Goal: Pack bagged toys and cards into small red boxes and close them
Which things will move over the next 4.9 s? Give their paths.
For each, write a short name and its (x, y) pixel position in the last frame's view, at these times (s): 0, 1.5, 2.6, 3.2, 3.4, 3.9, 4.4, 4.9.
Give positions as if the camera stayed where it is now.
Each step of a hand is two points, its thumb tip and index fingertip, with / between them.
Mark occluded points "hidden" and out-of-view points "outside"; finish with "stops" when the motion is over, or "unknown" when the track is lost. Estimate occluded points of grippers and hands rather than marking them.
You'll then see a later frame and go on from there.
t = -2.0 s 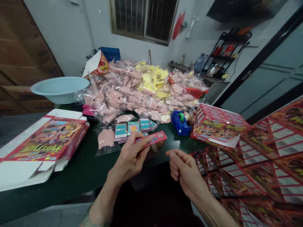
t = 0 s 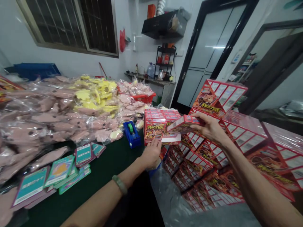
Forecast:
small red printed box: hidden hidden (21, 206) (13, 207) (7, 215) outside (16, 209) (20, 210)
right hand: (192, 124)/(190, 118) outside (69, 179)/(70, 158) (73, 176)/(61, 161) (73, 181)/(58, 170) (70, 172)/(61, 161) (75, 182)/(73, 178) (81, 180)/(67, 180)

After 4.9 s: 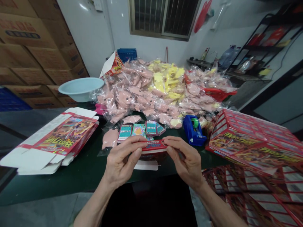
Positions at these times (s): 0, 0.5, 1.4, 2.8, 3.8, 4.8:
blue tape dispenser: (194, 131) (194, 131) (188, 133) (174, 123) stops
left hand: (140, 149)/(148, 146) (144, 152)/(146, 146) (146, 152)/(139, 140) (145, 151)/(140, 140) (147, 156)/(140, 144) (122, 151)/(121, 142)
right hand: (169, 149)/(163, 144) (174, 149)/(174, 136) (191, 141)/(196, 141) (187, 122)/(187, 123) (158, 158)/(157, 170) (167, 151)/(165, 145)

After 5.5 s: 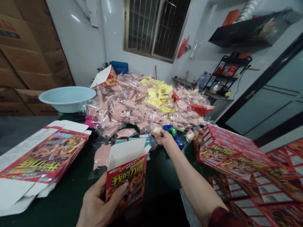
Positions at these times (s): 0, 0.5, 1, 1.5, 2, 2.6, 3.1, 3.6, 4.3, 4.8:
small red printed box: (126, 178) (132, 185) (145, 192) (148, 180) (145, 179) (111, 189) (95, 196) (92, 198) (73, 205) (70, 205)
bagged pale yellow toy: (157, 131) (177, 128) (170, 145) (167, 159) (150, 177) (109, 191) (90, 199) (88, 202) (65, 203) (61, 203)
bunch of colorful cards: hidden hidden hidden hidden hidden hidden hidden (148, 146) (136, 147) (135, 146)
left hand: (127, 183)/(122, 176) (135, 183)/(132, 173) (147, 193)/(146, 177) (149, 190)/(147, 177) (149, 198)/(145, 183) (119, 199)/(111, 190) (101, 208)/(95, 194) (100, 207)/(92, 194) (86, 205)/(72, 196) (82, 209)/(68, 196)
right hand: (158, 125)/(156, 127) (177, 135)/(179, 131) (172, 152)/(176, 150) (172, 164)/(181, 145) (170, 187)/(148, 184) (166, 154)/(157, 148) (148, 148)/(146, 149) (148, 152)/(148, 154) (135, 146)/(131, 146) (136, 158)/(135, 149)

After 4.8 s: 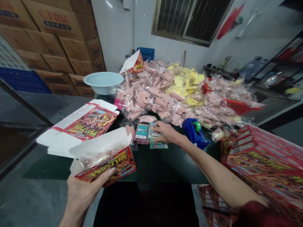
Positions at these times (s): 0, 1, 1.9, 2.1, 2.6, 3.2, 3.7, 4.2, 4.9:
small red printed box: (104, 161) (126, 159) (163, 158) (173, 154) (170, 153) (171, 155) (173, 155) (173, 158) (175, 163)
bagged pale yellow toy: (98, 158) (124, 154) hidden hidden hidden hidden hidden hidden hidden
bunch of colorful cards: (154, 131) (173, 117) (176, 150) (181, 150) (178, 149) (175, 148) hidden hidden hidden
left hand: (111, 167)/(102, 155) (128, 169)/(125, 160) (170, 172)/(167, 158) (171, 165)/(169, 154) (166, 162)/(159, 142) (155, 154)/(162, 146) (164, 156)/(175, 143) (156, 157)/(158, 148) (162, 155)/(158, 154)
right hand: (155, 142)/(155, 133) (186, 112)/(179, 108) (173, 164)/(173, 147) (180, 166)/(177, 155) (174, 164)/(171, 157) (182, 156)/(193, 143) (189, 156)/(186, 150) (189, 159)/(188, 153) (196, 167)/(192, 161)

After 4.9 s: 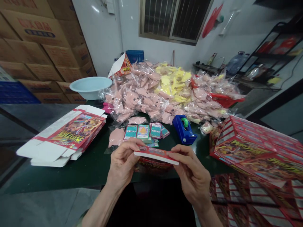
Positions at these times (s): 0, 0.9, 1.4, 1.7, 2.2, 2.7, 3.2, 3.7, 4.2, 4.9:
small red printed box: (154, 160) (151, 165) (147, 166) (151, 159) (152, 153) stops
left hand: (141, 153)/(138, 153) (140, 156)/(144, 154) (134, 158)/(140, 155) (146, 166)/(144, 156) (148, 158)/(142, 149) (148, 155)/(141, 146) (147, 154)/(140, 145) (146, 154)/(140, 146) (148, 159)/(141, 150) (148, 154)/(155, 148)
right hand: (176, 162)/(170, 156) (169, 169)/(163, 161) (165, 173)/(158, 160) (164, 168)/(160, 160) (200, 132)/(198, 134) (192, 127)/(192, 128) (196, 136)/(195, 137) (190, 143)/(190, 147) (162, 160)/(161, 171) (149, 161)/(151, 173)

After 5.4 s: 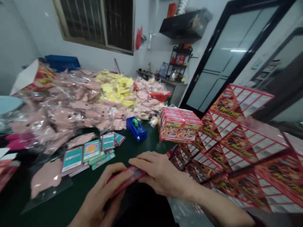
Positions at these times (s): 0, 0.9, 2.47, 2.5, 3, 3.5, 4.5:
small red printed box: (128, 179) (182, 130) (180, 132) (180, 132) (181, 136) hidden hidden
left hand: (115, 189)/(129, 176) (164, 154)/(169, 142) (172, 138)/(169, 136) (172, 138)/(169, 136) (175, 138)/(170, 137) (67, 166)/(75, 160) (11, 210)/outside
right hand: (140, 179)/(125, 166) (186, 126)/(184, 120) (187, 136)/(188, 128) (185, 137)/(188, 128) (198, 133)/(209, 124) (136, 150)/(134, 137) outside

